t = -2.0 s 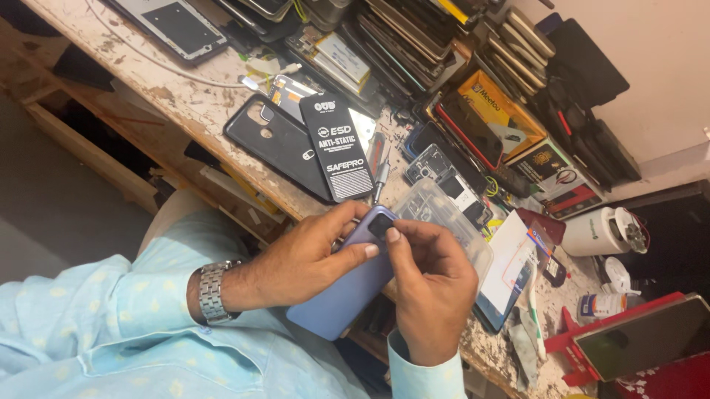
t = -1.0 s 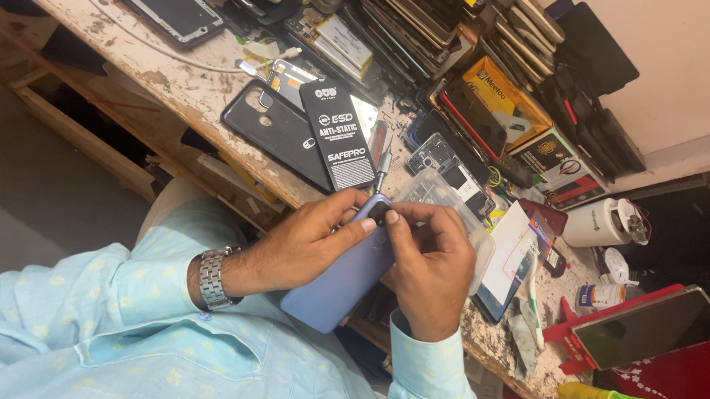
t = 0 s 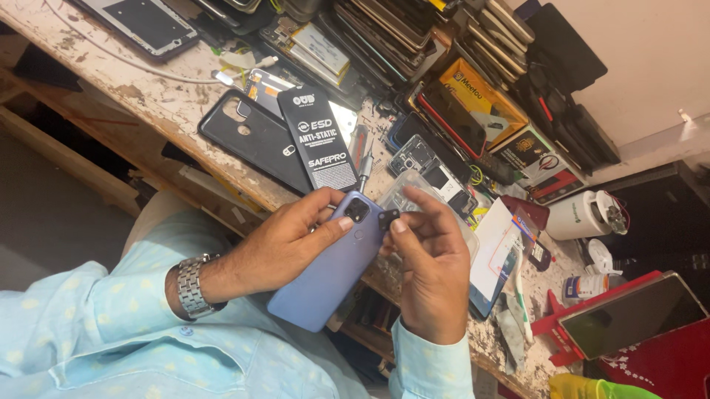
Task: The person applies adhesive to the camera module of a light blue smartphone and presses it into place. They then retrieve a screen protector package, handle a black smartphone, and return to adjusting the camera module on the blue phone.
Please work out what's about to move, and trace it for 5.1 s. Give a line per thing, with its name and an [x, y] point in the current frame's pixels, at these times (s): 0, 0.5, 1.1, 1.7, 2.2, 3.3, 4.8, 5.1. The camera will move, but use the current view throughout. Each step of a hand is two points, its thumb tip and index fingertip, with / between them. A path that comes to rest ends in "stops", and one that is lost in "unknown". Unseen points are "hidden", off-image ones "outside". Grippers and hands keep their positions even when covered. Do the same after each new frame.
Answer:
small black camera lens cover: [388, 219] [368, 215] [366, 215] [375, 219] [376, 226] [370, 220] [364, 222] [364, 224]
left hand: [345, 224]/[353, 216] [355, 230]/[363, 214] [357, 231]/[366, 217] [353, 232]/[362, 187] [353, 228]/[355, 219] [353, 222]/[353, 223] [356, 228]/[368, 214] [354, 230]/[364, 215]
right hand: [399, 225]/[406, 205] [381, 222]/[389, 215] [374, 219]/[383, 214] [392, 223]/[390, 206] [392, 226]/[389, 214] [368, 242]/[390, 220] [364, 241]/[380, 220] [364, 244]/[384, 223]

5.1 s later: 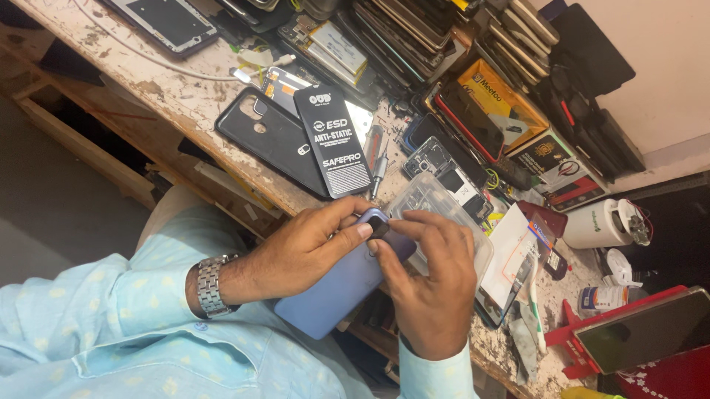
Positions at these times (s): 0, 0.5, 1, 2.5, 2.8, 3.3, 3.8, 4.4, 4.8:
light blue smartphone: [341, 276] [340, 280] [338, 276] [332, 278] [333, 279] [328, 284] [327, 280] [336, 277] [336, 277]
left hand: [366, 231]/[377, 217] [366, 236]/[381, 217] [369, 234]/[381, 221] [365, 236]/[378, 226] [371, 238]/[381, 226] [366, 230]/[381, 230] [359, 218]/[380, 216] [364, 218]/[383, 214] [362, 226]/[382, 217]
right hand: [376, 246]/[396, 225] [375, 246]/[392, 229] [377, 244]/[398, 225] [386, 243]/[393, 217] [391, 238]/[395, 215] [387, 232]/[389, 219] [388, 236]/[387, 222] [392, 240]/[399, 224] [393, 245]/[394, 236]

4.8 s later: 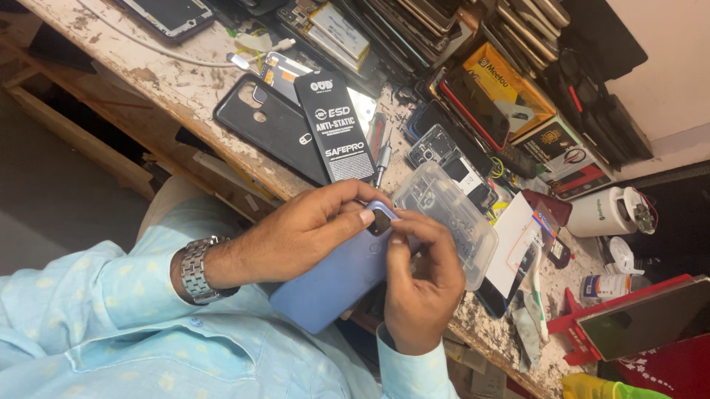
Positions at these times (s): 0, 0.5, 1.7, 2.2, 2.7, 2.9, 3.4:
light blue smartphone: [339, 268] [343, 270] [345, 254] [328, 230] [323, 184] [275, 173] [245, 206]
small black camera lens cover: [378, 222] [379, 230] [367, 204] [343, 179] [344, 131] hidden hidden
left hand: [366, 217]/[386, 207] [372, 228]/[388, 215] [359, 204]/[381, 191] [331, 189]/[334, 129] [334, 232]/[334, 121] [281, 204]/[291, 98] [216, 218]/[297, 204]
right hand: [396, 236]/[398, 227] [387, 250]/[388, 231] [366, 247]/[404, 217] [351, 219]/[385, 196] [340, 169]/[378, 146] [304, 171]/[336, 119] [312, 163]/[313, 147]

